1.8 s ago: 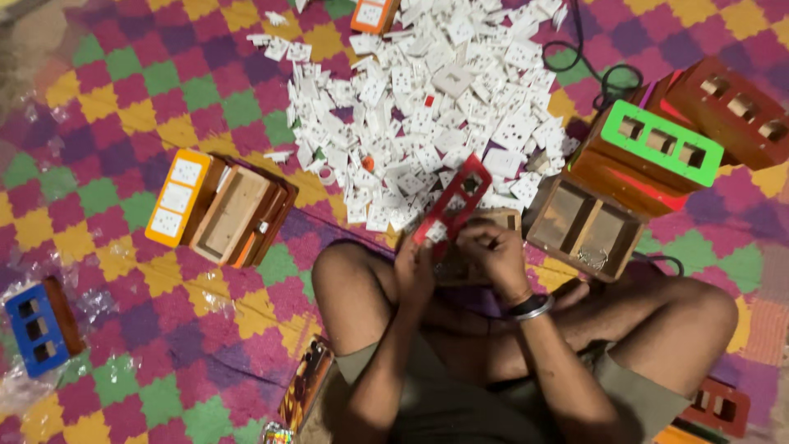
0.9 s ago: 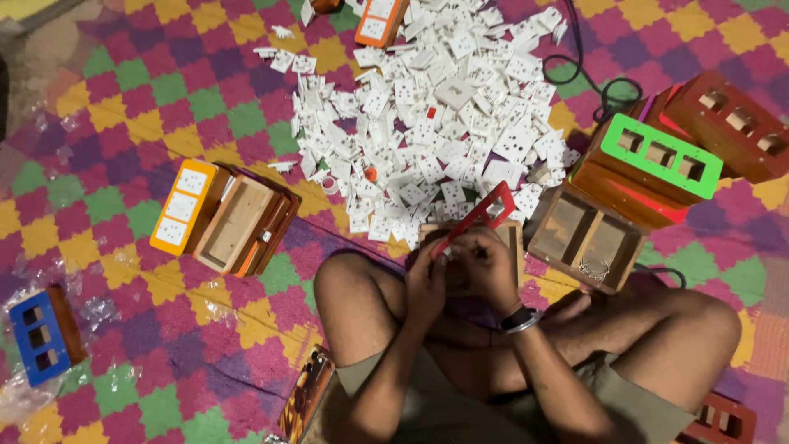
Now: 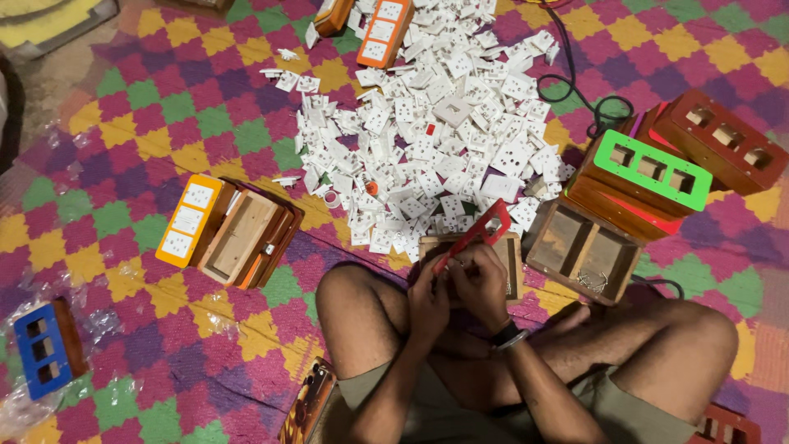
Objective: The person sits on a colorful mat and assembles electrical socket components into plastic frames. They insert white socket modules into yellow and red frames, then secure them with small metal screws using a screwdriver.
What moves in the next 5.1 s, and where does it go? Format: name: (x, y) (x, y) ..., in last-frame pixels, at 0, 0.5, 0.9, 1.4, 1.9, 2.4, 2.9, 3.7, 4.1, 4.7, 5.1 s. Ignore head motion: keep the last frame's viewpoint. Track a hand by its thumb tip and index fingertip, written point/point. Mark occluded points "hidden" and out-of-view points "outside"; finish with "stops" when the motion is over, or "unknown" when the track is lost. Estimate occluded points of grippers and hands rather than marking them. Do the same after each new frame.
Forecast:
red three-slot plastic frame: (472, 237) (470, 238) (472, 240) (474, 240) (473, 236) (461, 233) (424, 219) (430, 224) (445, 223) (475, 236) (476, 237)
white square socket module: (451, 264) (449, 266) (452, 267) (453, 268) (452, 264) (446, 254) (412, 251) (415, 252) (427, 252) (449, 264) (450, 265)
left hand: (445, 270)/(445, 253) (445, 272)/(445, 256) (444, 273)/(445, 257) (448, 272)/(448, 256) (444, 268)/(445, 253) (434, 269)/(438, 248) (403, 260)/(398, 241) (407, 260)/(404, 241) (420, 261)/(420, 243) (441, 268)/(442, 249) (442, 268)/(443, 251)
right hand: (453, 261)/(459, 261) (453, 259)/(457, 262) (453, 262)/(460, 264) (456, 255)/(460, 259) (464, 261)/(461, 258) (476, 259)/(457, 255) (437, 303)/(434, 290) (428, 295)/(430, 290) (456, 279)/(452, 268) (458, 263)/(457, 256) (459, 263)/(457, 256)

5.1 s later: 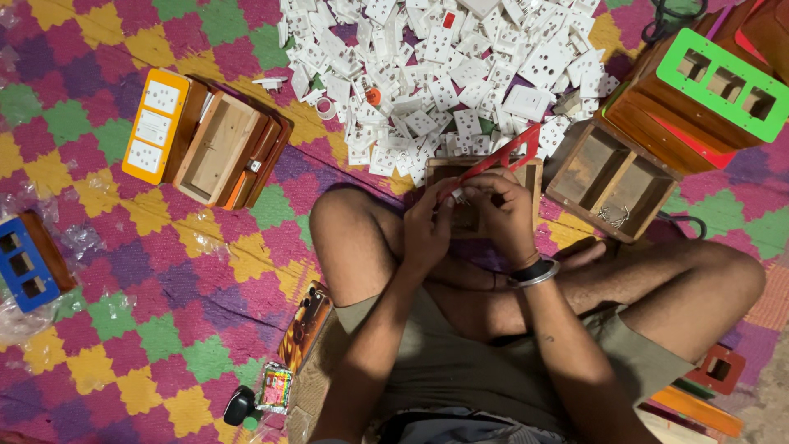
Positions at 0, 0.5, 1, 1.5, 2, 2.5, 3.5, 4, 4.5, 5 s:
red three-slot plastic frame: (491, 163) (491, 162) (494, 164) (494, 167) (499, 167) (497, 168) (515, 175) (555, 178) (550, 182) (535, 182)
white square socket module: (459, 194) (458, 193) (460, 195) (465, 197) (470, 198) (465, 201) (482, 196) (514, 196) (507, 197) (493, 197)
left hand: (450, 196)/(452, 177) (449, 197)/(451, 177) (451, 198)/(453, 179) (454, 202)/(459, 183) (456, 203)/(460, 184) (456, 204)/(459, 186) (468, 213)/(483, 193) outside outside (437, 206)/(437, 212)
right hand: (469, 192)/(467, 184) (466, 192)/(470, 184) (468, 192)/(470, 185) (479, 178)/(482, 182) (486, 179)/(495, 186) (472, 190)/(478, 197) (519, 173)/(511, 186) (561, 188)/(556, 188) (552, 195)/(548, 191) (539, 201)/(530, 194)

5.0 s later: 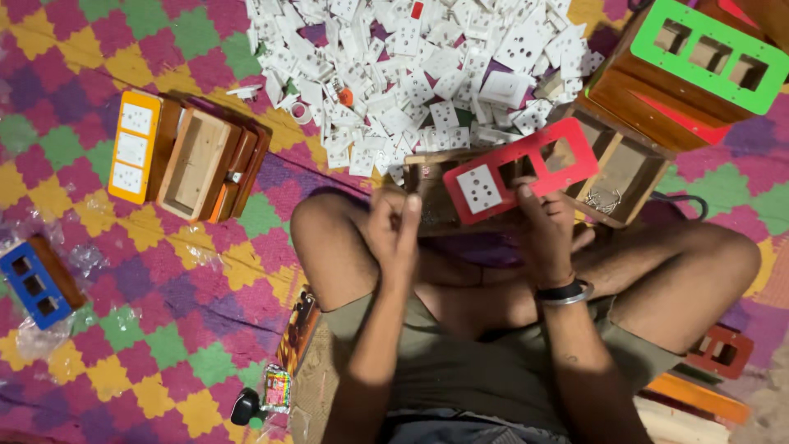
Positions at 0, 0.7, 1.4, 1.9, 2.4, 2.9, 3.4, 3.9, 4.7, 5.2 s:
red three-slot plastic frame: (520, 170) (414, 152) (428, 145) (448, 144) (459, 149) (448, 153) (446, 150) (444, 147) (464, 172) (459, 180)
white square socket module: (478, 189) (387, 181) (405, 173) (418, 173) (427, 176) (419, 179) (419, 178) (419, 175) (431, 194) (429, 197)
narrow white switch module: hidden hidden (512, 44) (473, 147) (446, 157) (441, 160) (439, 158) (438, 155) (456, 180) (455, 184)
narrow white switch module: hidden hidden hidden hidden hidden hidden hidden (514, 16) (472, 171) (469, 175)
left hand: (419, 203)/(421, 208) (353, 158)/(390, 141) (373, 153)/(399, 136) (386, 148)/(417, 133) (396, 150)/(427, 137) (387, 156)/(417, 141) (387, 157)/(417, 143) (386, 152)/(415, 138) (405, 164)/(438, 154) (404, 161)/(438, 154)
right hand: (525, 190)/(516, 183) (509, 52)/(508, 51) (516, 48)/(515, 50) (483, 163)/(483, 147) (457, 169)/(460, 151) (500, 14)/outside (496, 11)/outside (500, 1)/outside (484, 185)/(484, 173) (510, 169)/(524, 161)

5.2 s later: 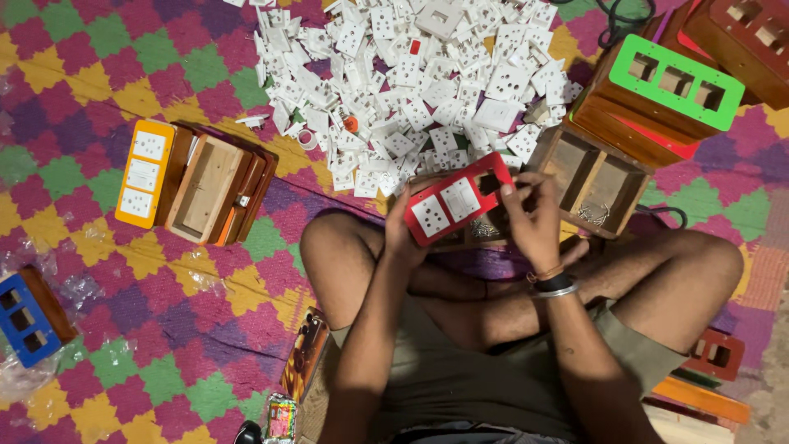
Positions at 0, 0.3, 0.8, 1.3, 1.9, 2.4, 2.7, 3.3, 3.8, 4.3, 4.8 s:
red three-slot plastic frame: (457, 200) (455, 204) (449, 213) (418, 206) (431, 204) (456, 201) (457, 201) (458, 202) (464, 204) stops
narrow white switch module: (454, 203) (447, 208) (441, 219) (409, 213) (424, 211) (449, 210) (449, 209) (452, 210) (458, 213) stops
narrow white switch module: (466, 195) (461, 202) (451, 212) (418, 203) (431, 200) (455, 199) (456, 200) (460, 202) (465, 204) stops
left hand: (404, 183)/(436, 176) (400, 183)/(426, 178) (455, 234)/(430, 187) (424, 223)/(400, 182) (443, 219)/(411, 183) (464, 219)/(432, 178) (463, 220)/(433, 178) (462, 225)/(437, 180) (466, 223)/(444, 180) (470, 229)/(449, 186) (466, 229)/(450, 191)
right hand: (505, 188)/(517, 180) (506, 194)/(498, 193) (501, 184)/(489, 203) (453, 223)/(454, 225) (470, 216)/(474, 212) (485, 214)/(479, 218) (486, 216)/(477, 216) (483, 217)/(479, 216) (480, 218)/(478, 216) (476, 217)/(478, 217) (479, 214)/(483, 223)

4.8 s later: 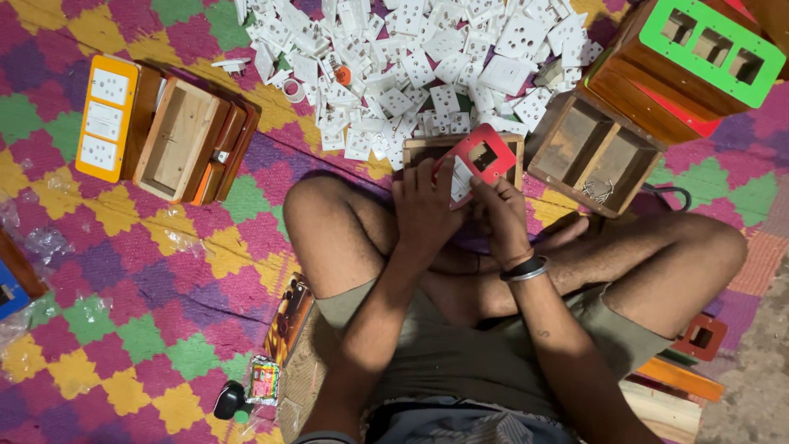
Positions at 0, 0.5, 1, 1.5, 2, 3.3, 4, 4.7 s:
red three-slot plastic frame: (464, 173) (463, 174) (462, 173) (460, 174) (455, 174) (442, 165) (451, 168) (463, 170)
narrow white switch module: (456, 184) (457, 185) (454, 184) (453, 185) (449, 185) (435, 174) (444, 178) (454, 181)
narrow white switch module: (465, 174) (464, 175) (463, 174) (461, 176) (456, 175) (443, 163) (453, 167) (464, 171)
left hand: (461, 200)/(448, 159) (463, 195)/(447, 158) (461, 194)/(445, 157) (464, 191)/(443, 160) (456, 197)/(440, 162) (451, 186)/(422, 144) (455, 190)/(432, 148) (458, 198)/(445, 153)

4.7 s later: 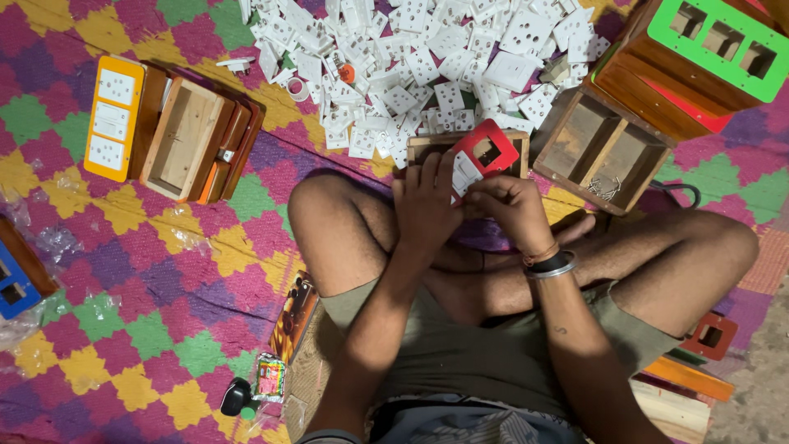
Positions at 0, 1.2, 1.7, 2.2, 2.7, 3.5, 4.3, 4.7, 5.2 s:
red three-slot plastic frame: (467, 168) (465, 170) (465, 171) (459, 170) (451, 167) (451, 165) (470, 181) (460, 180) (451, 177)
narrow white switch module: (469, 169) (465, 170) (465, 171) (460, 170) (453, 166) (452, 164) (474, 180) (464, 181) (458, 179)
left hand: (463, 196)/(450, 151) (458, 200)/(444, 156) (458, 197)/(444, 158) (459, 199)/(440, 155) (450, 192)/(432, 148) (457, 186)/(433, 148) (476, 203)/(454, 153) (448, 204)/(449, 152) (442, 198)/(444, 147)
right hand: (476, 197)/(471, 192) (462, 187)/(460, 196) (462, 192)/(460, 197) (460, 191)/(458, 199) (466, 181)/(467, 195) (483, 191)/(479, 183) (510, 178)/(505, 172) (510, 175)/(505, 168) (501, 180)/(497, 173)

